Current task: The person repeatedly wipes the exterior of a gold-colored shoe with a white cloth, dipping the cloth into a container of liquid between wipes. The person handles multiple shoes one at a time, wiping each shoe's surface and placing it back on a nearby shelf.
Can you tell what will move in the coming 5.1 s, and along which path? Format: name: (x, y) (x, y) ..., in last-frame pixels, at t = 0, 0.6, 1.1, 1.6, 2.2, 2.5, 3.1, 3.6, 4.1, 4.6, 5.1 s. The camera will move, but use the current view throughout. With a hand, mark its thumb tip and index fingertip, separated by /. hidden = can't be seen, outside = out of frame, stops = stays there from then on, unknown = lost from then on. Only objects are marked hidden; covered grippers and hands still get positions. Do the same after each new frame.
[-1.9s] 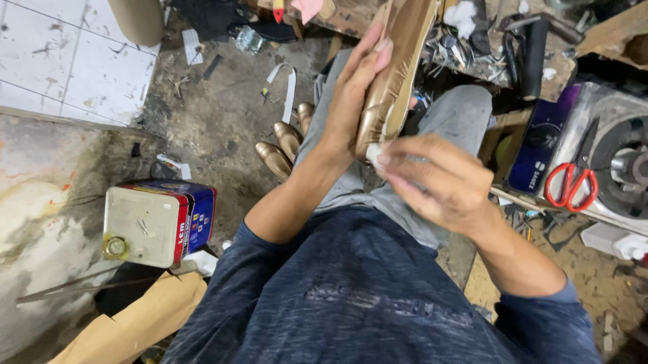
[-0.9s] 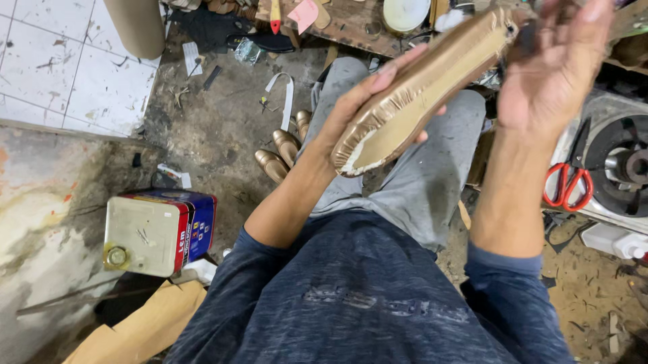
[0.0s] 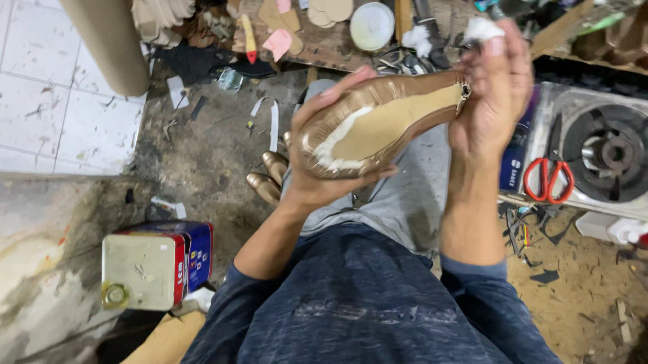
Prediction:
gold shoe: (380, 123) (374, 124) (369, 125) (368, 127) (368, 129) (370, 133) (371, 138) (360, 139) (338, 152) (348, 151) (354, 143)
small white cloth wad: (483, 31) (390, 117) (385, 128) (384, 131) (382, 126) (379, 129) (379, 139) (381, 117) (384, 36) (387, 35) (389, 65)
left hand: (395, 178)/(338, 93) (392, 148)/(361, 105) (388, 157)/(369, 103) (387, 162)/(365, 98) (389, 160)/(364, 98) (389, 171)/(365, 99) (389, 177)/(366, 98) (361, 160)/(338, 85) (294, 124)/(324, 114) (305, 127)/(327, 116) (324, 120)/(333, 83)
right hand: (496, 43)/(499, 25) (395, 123)/(406, 106) (398, 136)/(402, 120) (397, 137)/(401, 123) (388, 128)/(398, 115) (392, 133)/(398, 120) (389, 141)/(393, 132) (398, 112)/(401, 102) (388, 43)/(386, 28) (391, 42)/(386, 30) (401, 73)/(411, 55)

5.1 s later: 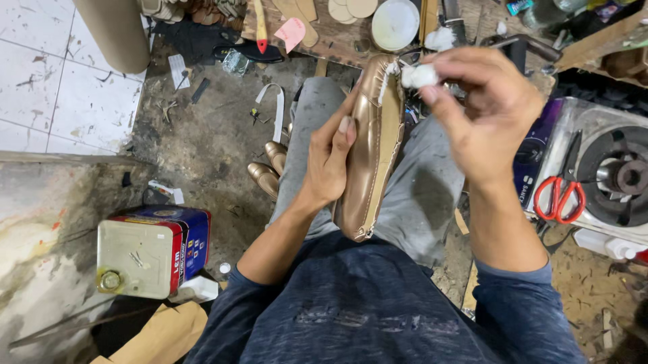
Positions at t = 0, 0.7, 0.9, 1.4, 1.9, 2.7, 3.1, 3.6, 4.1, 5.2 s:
gold shoe: (372, 150) (381, 158) (385, 162) (379, 157) (379, 138) (385, 145) (362, 143) (344, 124) (362, 109) (376, 113)
small white cloth wad: (418, 77) (413, 109) (421, 101) (396, 142) (391, 148) (401, 123) (444, 28) (407, 38) (425, 54) (387, 166)
left hand: (345, 126)/(355, 85) (369, 143)/(371, 90) (373, 149)/(376, 96) (362, 129)/(369, 86) (352, 107)/(361, 70) (361, 128)/(368, 84) (329, 111)/(366, 103) (306, 138)/(331, 119) (337, 124)/(335, 81) (356, 120)/(341, 67)
right hand: (430, 86)/(443, 69) (419, 113)/(427, 100) (426, 112)/(439, 101) (411, 152)/(414, 141) (397, 155)/(402, 145) (414, 137)/(417, 130) (450, 37)/(461, 22) (409, 44)/(408, 31) (435, 67)/(446, 57) (397, 172)/(402, 162)

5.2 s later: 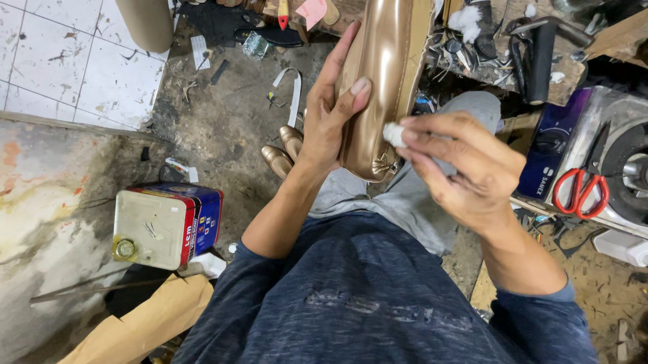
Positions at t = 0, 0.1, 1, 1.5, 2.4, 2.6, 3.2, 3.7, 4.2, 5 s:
gold shoe: (387, 83) (386, 83) (400, 70) (407, 70) (407, 76) (422, 89) (410, 80) (408, 81) (407, 98) (397, 118)
small white cloth wad: (395, 134) (398, 129) (514, 108) (531, 61) (516, 53) (559, 19) (573, 16) (438, 108) (435, 119) (435, 125)
left hand: (365, 87)/(353, 34) (366, 88)/(354, 33) (351, 87)/(383, 25) (358, 92)/(388, 21) (384, 97)/(381, 28) (363, 107)/(396, 32) (397, 131)/(380, 76) (400, 112)/(402, 80) (406, 123)/(407, 78) (401, 147)/(409, 81)
right hand: (405, 142)/(410, 130) (407, 132)/(411, 121) (511, 125)/(534, 103) (543, 83)/(547, 61) (529, 72)/(537, 49) (564, 69)/(571, 18) (575, 52)/(592, 12) (448, 112)/(458, 85) (444, 124)/(450, 104) (452, 117)/(437, 115)

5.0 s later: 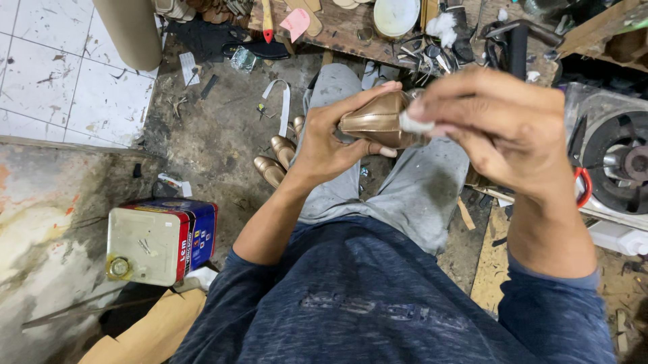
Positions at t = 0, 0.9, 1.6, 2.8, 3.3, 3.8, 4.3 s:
gold shoe: (380, 119) (377, 123) (373, 127) (376, 101) (371, 105) (377, 123) (371, 121)
small white cloth wad: (415, 122) (405, 87) (380, 122) (412, 89) (405, 93) (399, 101) (402, 112)
left hand: (386, 148)/(389, 82) (367, 114)/(362, 68) (341, 78)/(356, 67) (371, 124)/(357, 79) (369, 131)/(351, 86) (354, 140)/(355, 87) (344, 118)/(355, 74)
right hand: (431, 114)/(415, 112) (420, 85)/(418, 77) (395, 120)/(385, 110) (417, 96)/(427, 73) (412, 94)/(418, 75) (410, 104)/(403, 85) (427, 120)/(423, 105)

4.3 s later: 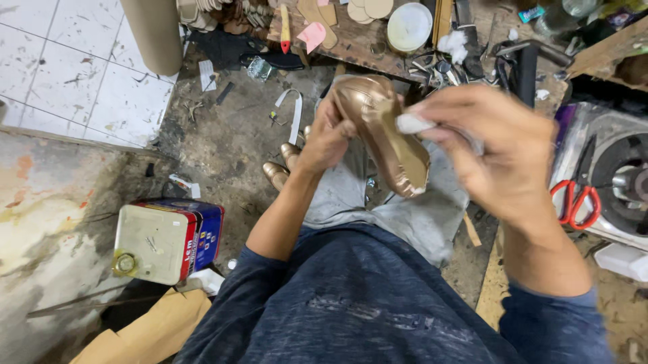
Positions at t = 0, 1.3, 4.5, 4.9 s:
gold shoe: (382, 131) (259, 135) hidden (272, 197)
gold shoe: hidden hidden outside (388, 103)
small white cloth wad: (413, 123) (536, 69) (462, 93) (458, 6)
left hand: (355, 128)/(368, 85) (265, 164)/(248, 150) outside (345, 117)/(382, 95)
right hand: (437, 133)/(435, 118) (549, 71)/(539, 57) (470, 90)/(467, 76) (456, 11)/outside

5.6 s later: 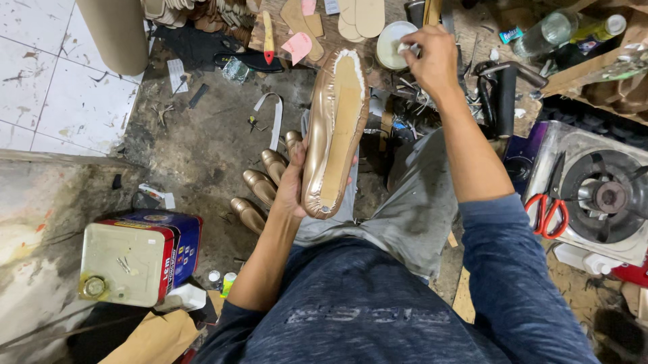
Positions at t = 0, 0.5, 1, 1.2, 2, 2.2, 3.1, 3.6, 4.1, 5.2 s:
gold shoe: (334, 133) (370, 121) (389, 141) (383, 138) (372, 132) (366, 127) (352, 111) (372, 117) (373, 120) (376, 128)
small white cloth wad: (405, 48) (453, 65) (445, 95) (430, 115) (413, 123) (399, 137) (379, 167) (425, 162) (417, 161) (428, 117)
left hand: (294, 149)/(326, 125) (333, 143)/(352, 108) (366, 164)/(362, 116) (368, 165)/(359, 114) (357, 146)/(345, 99) (355, 140)/(340, 94) (336, 117)/(325, 77) (328, 125)/(348, 87) (325, 132)/(351, 93) (342, 135)/(354, 85)
right hand: (402, 49)/(404, 37) (461, 74)/(478, 54) (447, 107)/(462, 92) (439, 116)/(449, 104) (416, 136)/(428, 121) (411, 141)/(417, 128) (389, 172)/(391, 158) (427, 172)/(441, 154) (415, 175)/(434, 159) (429, 127)/(447, 117)

